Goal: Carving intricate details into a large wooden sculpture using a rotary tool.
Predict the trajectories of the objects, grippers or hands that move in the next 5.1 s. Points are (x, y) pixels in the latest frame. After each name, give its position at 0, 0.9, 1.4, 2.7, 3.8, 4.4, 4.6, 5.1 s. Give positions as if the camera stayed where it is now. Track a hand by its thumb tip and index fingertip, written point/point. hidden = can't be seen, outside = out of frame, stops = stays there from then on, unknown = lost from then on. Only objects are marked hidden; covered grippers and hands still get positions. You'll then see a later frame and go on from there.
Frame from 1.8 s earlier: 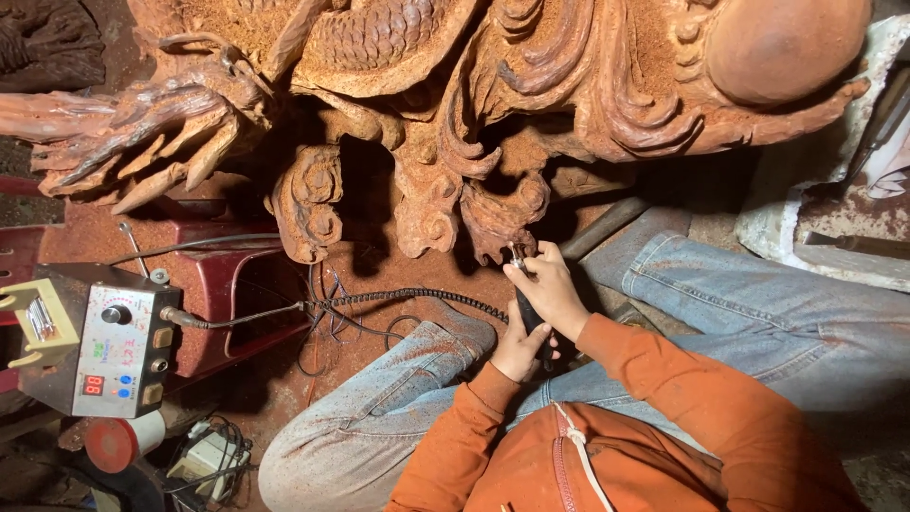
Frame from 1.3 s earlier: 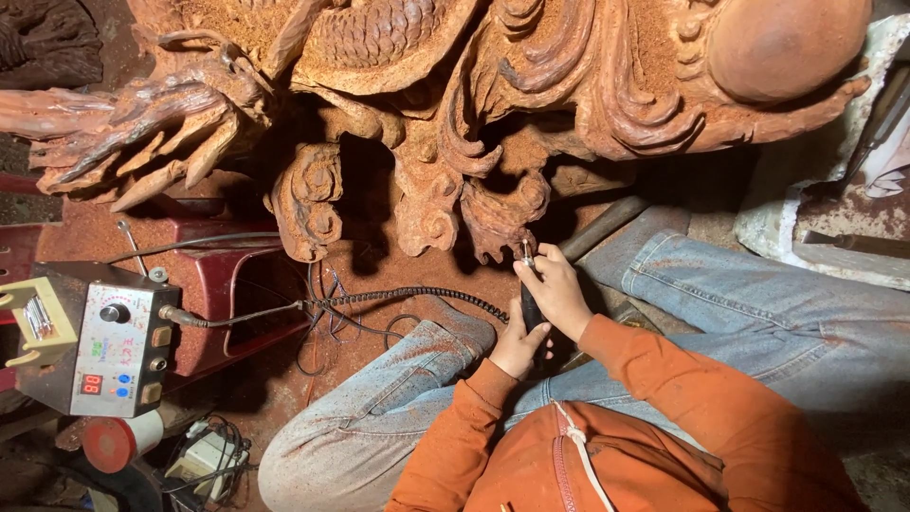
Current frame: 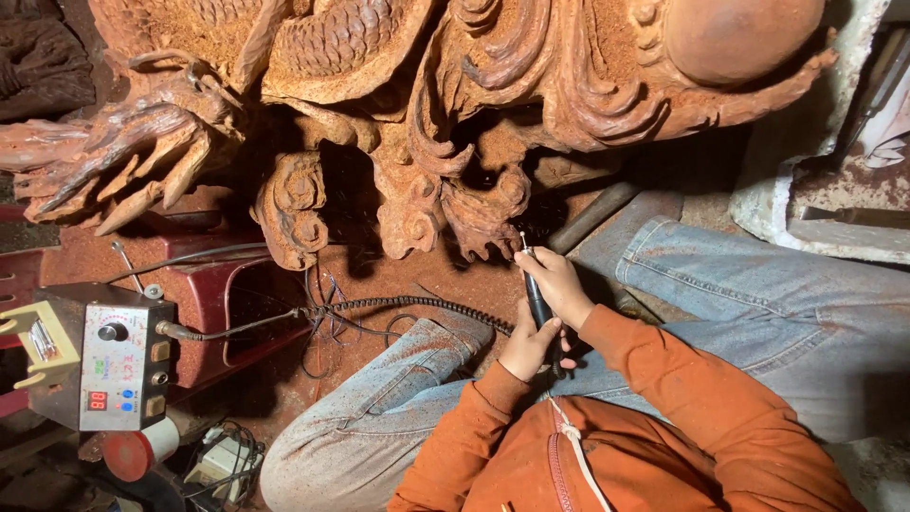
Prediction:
black rotary carving handpiece: (539, 302) (553, 283) (549, 284) (552, 280) stops
left hand: (554, 317)/(544, 301) (570, 293)/(563, 278) (571, 293)/(561, 281) (572, 292)/(563, 279) (573, 286)/(566, 276) (571, 287)/(560, 265) (570, 286)/(557, 259) (573, 285)/(558, 256)
right hand: (516, 258)/(522, 279) (520, 240)/(531, 250) (515, 242)/(529, 254) (518, 235)/(533, 253) (521, 231)/(528, 251) (521, 228)/(526, 242) stops

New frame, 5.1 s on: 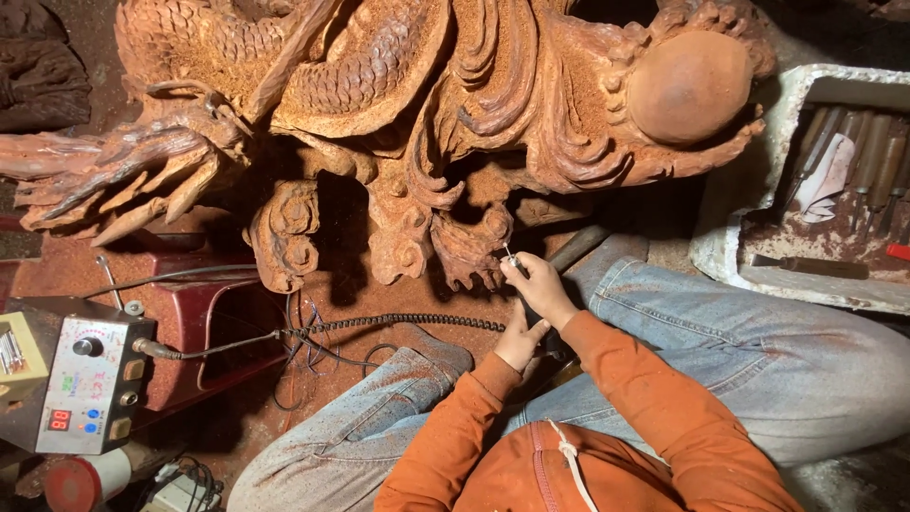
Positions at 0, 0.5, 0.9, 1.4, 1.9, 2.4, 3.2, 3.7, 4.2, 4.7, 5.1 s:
black rotary carving handpiece: (533, 311) (536, 301) (533, 309) (533, 304) (540, 308) (542, 310) (541, 290) (445, 288) (453, 256) (447, 259) (444, 264)
left hand: (549, 320)/(536, 293) (552, 312)/(540, 288) (550, 316)/(534, 287) (558, 319)/(541, 290) (558, 320)/(549, 299) (562, 322)/(554, 301) (560, 301)/(553, 288) (456, 300)/(449, 286) (448, 266)/(456, 239) stops
right hand: (502, 267)/(508, 276) (509, 254)/(511, 264) (500, 262)/(511, 273) (494, 263)/(511, 276) (495, 267)/(510, 278) (502, 265)/(513, 276) (500, 244)/(514, 265) (460, 236)/(454, 255) (481, 223)/(459, 238) (476, 229)/(453, 246) (470, 236)/(446, 254)

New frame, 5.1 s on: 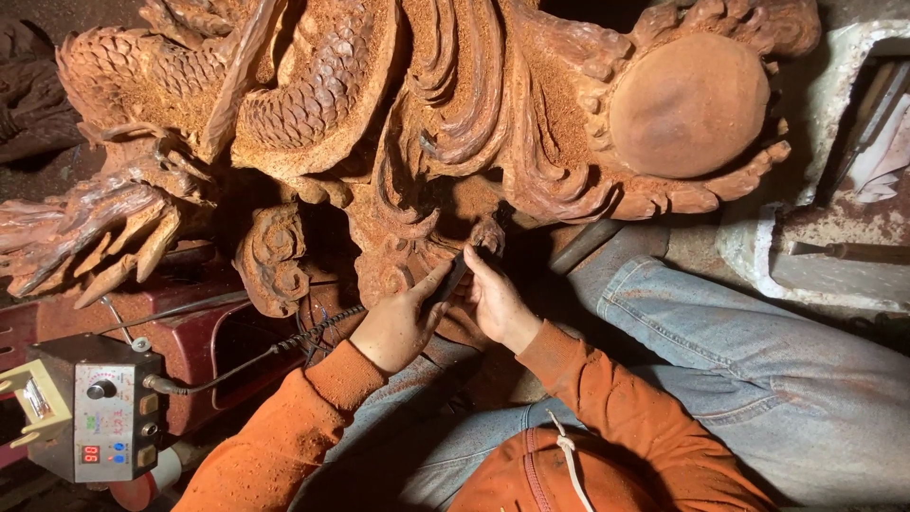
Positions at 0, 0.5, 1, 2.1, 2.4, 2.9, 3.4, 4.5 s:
black rotary carving handpiece: (442, 289) (447, 278) (444, 287) (447, 297) (442, 294) (446, 287) (447, 287) (461, 307)
left hand: (440, 307)/(446, 262) (443, 293)/(453, 254) (440, 303)/(448, 260) (444, 318)/(452, 275) (439, 312)/(449, 269) (440, 307)/(448, 265) (441, 308)/(451, 265) (467, 322)/(460, 278)
right hand: (471, 249)/(448, 269) (484, 243)/(457, 257) (477, 247)/(449, 265) (454, 243)/(468, 279) (463, 248)/(461, 267) (473, 251)/(456, 263) (469, 250)/(452, 264) (465, 253)/(467, 277)

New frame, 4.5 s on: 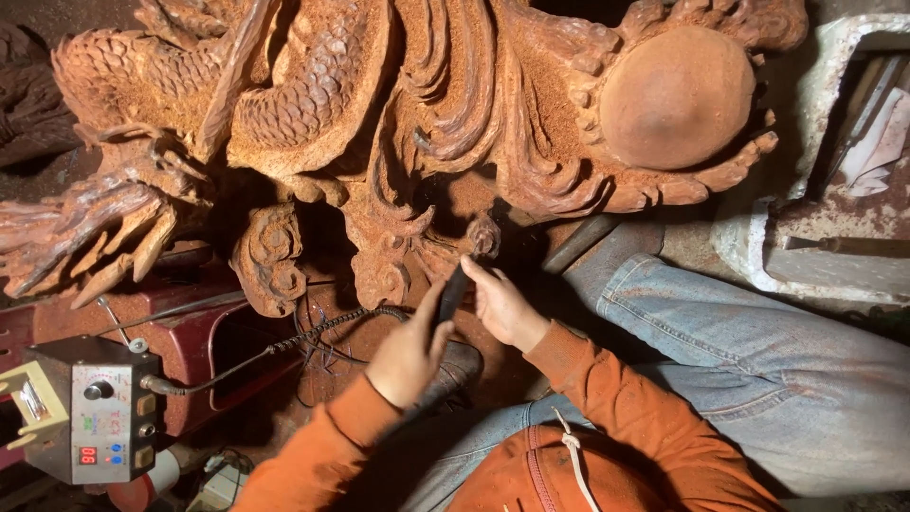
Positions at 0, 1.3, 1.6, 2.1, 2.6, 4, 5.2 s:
black rotary carving handpiece: (448, 303) (564, 280) (565, 279) (567, 282) (565, 287) (553, 301) (537, 304)
left hand: (454, 318)/(447, 274) (584, 284)/(575, 271) (585, 282)/(575, 268) (588, 287)/(579, 271) (587, 293)/(577, 279) (572, 309)/(567, 294) (555, 308)/(553, 294)
right hand: (451, 249)/(454, 274) (513, 245)/(521, 262) (512, 243)/(521, 261) (516, 241)/(530, 261) (517, 248)/(531, 267) (513, 261)/(522, 280) (501, 262)/(513, 279)

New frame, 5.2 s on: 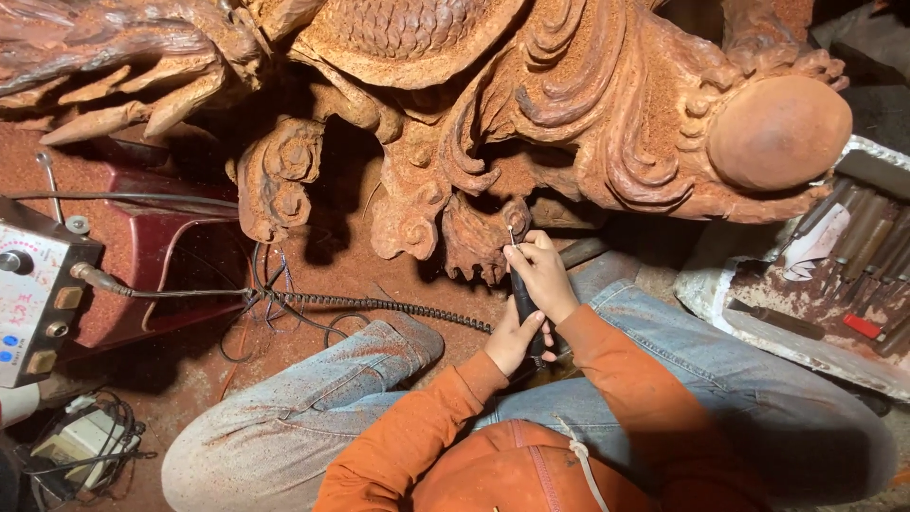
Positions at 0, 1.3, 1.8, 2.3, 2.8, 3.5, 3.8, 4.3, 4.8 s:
black rotary carving handpiece: (525, 302) (535, 301) (542, 300) (546, 295) (544, 294) (551, 291) (557, 294) (558, 292) (554, 299)
left hand: (538, 310)/(535, 298) (548, 308)/(546, 298) (556, 303)/(555, 300) (561, 300)/(560, 299) (558, 300)/(556, 299) (565, 294)/(564, 295) (571, 296)/(569, 295) (572, 294)/(570, 291) (568, 303)/(562, 293)
right hand: (508, 251)/(512, 272) (513, 247)/(518, 270) (513, 240)/(519, 268) (519, 237)/(519, 259) (520, 237)/(520, 267) (519, 232)/(523, 260) (525, 236)/(529, 264) (528, 238)/(531, 266) (530, 244)/(529, 269)

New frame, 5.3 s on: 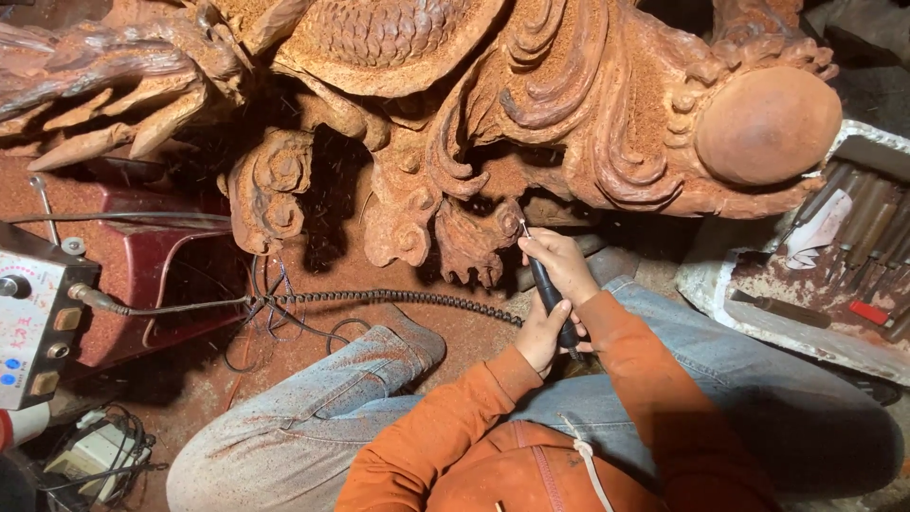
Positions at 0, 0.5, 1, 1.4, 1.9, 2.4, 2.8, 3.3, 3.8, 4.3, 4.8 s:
black rotary carving handpiece: (550, 294) (552, 292) (559, 284) (564, 279) (567, 274) stops
left hand: (562, 299)/(557, 290) (565, 298)/(560, 292) (572, 287)/(569, 284) (577, 278)/(575, 281) (582, 275)/(583, 278) (584, 273)/(586, 273) (584, 271)/(586, 271) (584, 270)/(587, 269) (583, 267)/(586, 267) (590, 272)/(592, 273) (587, 273)/(590, 273)
right hand: (521, 244)/(524, 267) (523, 242)/(527, 266) (526, 235)/(531, 262) (526, 225)/(529, 252) (524, 224)/(534, 248) (523, 223)/(537, 248) (519, 229)/(535, 252) (519, 228)/(534, 250) (518, 225)/(535, 250) (533, 222)/(541, 248) (528, 225)/(540, 247)

